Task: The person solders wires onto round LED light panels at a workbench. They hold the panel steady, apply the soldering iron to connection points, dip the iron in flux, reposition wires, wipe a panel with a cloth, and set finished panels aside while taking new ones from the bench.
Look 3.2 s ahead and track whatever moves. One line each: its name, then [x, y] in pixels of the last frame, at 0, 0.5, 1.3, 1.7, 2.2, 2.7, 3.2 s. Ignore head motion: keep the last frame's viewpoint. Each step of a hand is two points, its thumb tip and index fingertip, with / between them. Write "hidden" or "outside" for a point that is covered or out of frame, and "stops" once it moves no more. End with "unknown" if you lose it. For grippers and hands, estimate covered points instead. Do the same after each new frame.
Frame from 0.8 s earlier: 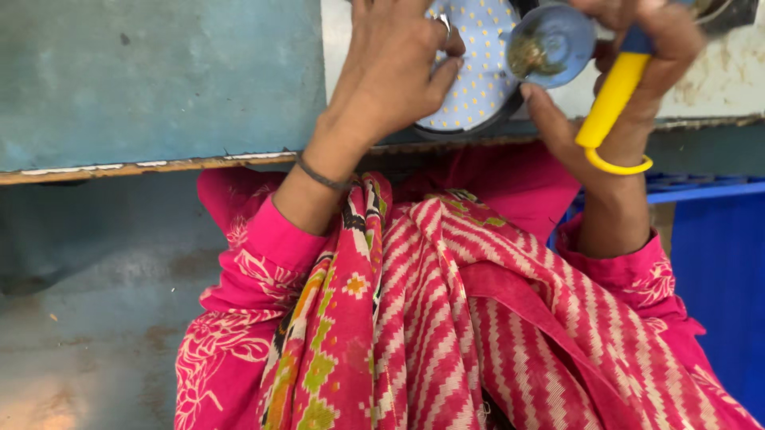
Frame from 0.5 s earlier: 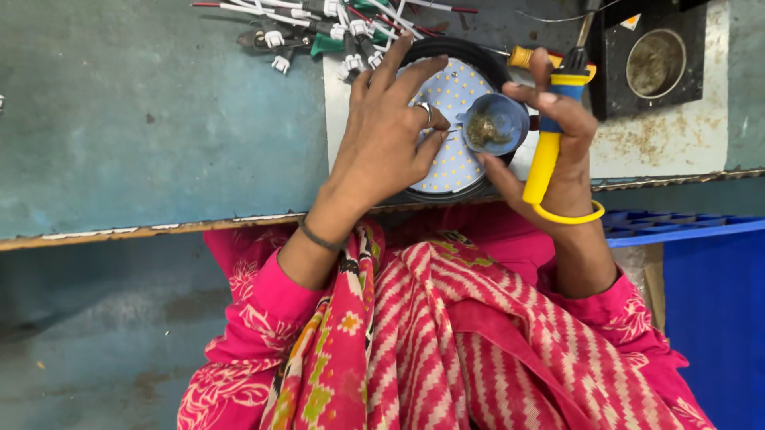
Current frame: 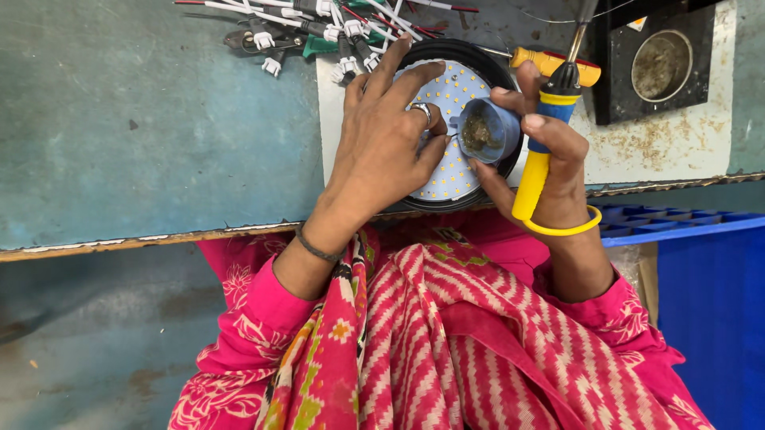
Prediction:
yellow and blue soldering iron: [553, 113] [546, 116] [668, 136] [556, 122] [559, 140] [555, 135] [701, 155]
small blue flux cup: [488, 130] [483, 130] [556, 129] [489, 132] [491, 137] [489, 138] [589, 131]
left hand: [440, 139]/[431, 138] [437, 142]/[430, 137] [424, 139]/[416, 135] [451, 149]/[452, 131] [451, 150]/[447, 136] [448, 147]/[443, 136] [433, 150]/[420, 151]
right hand: [471, 158]/[530, 127] [466, 156]/[521, 127] [531, 164]/[650, 142] [474, 159]/[528, 133] [480, 166]/[530, 149] [475, 167]/[527, 147] [559, 162]/[682, 160]

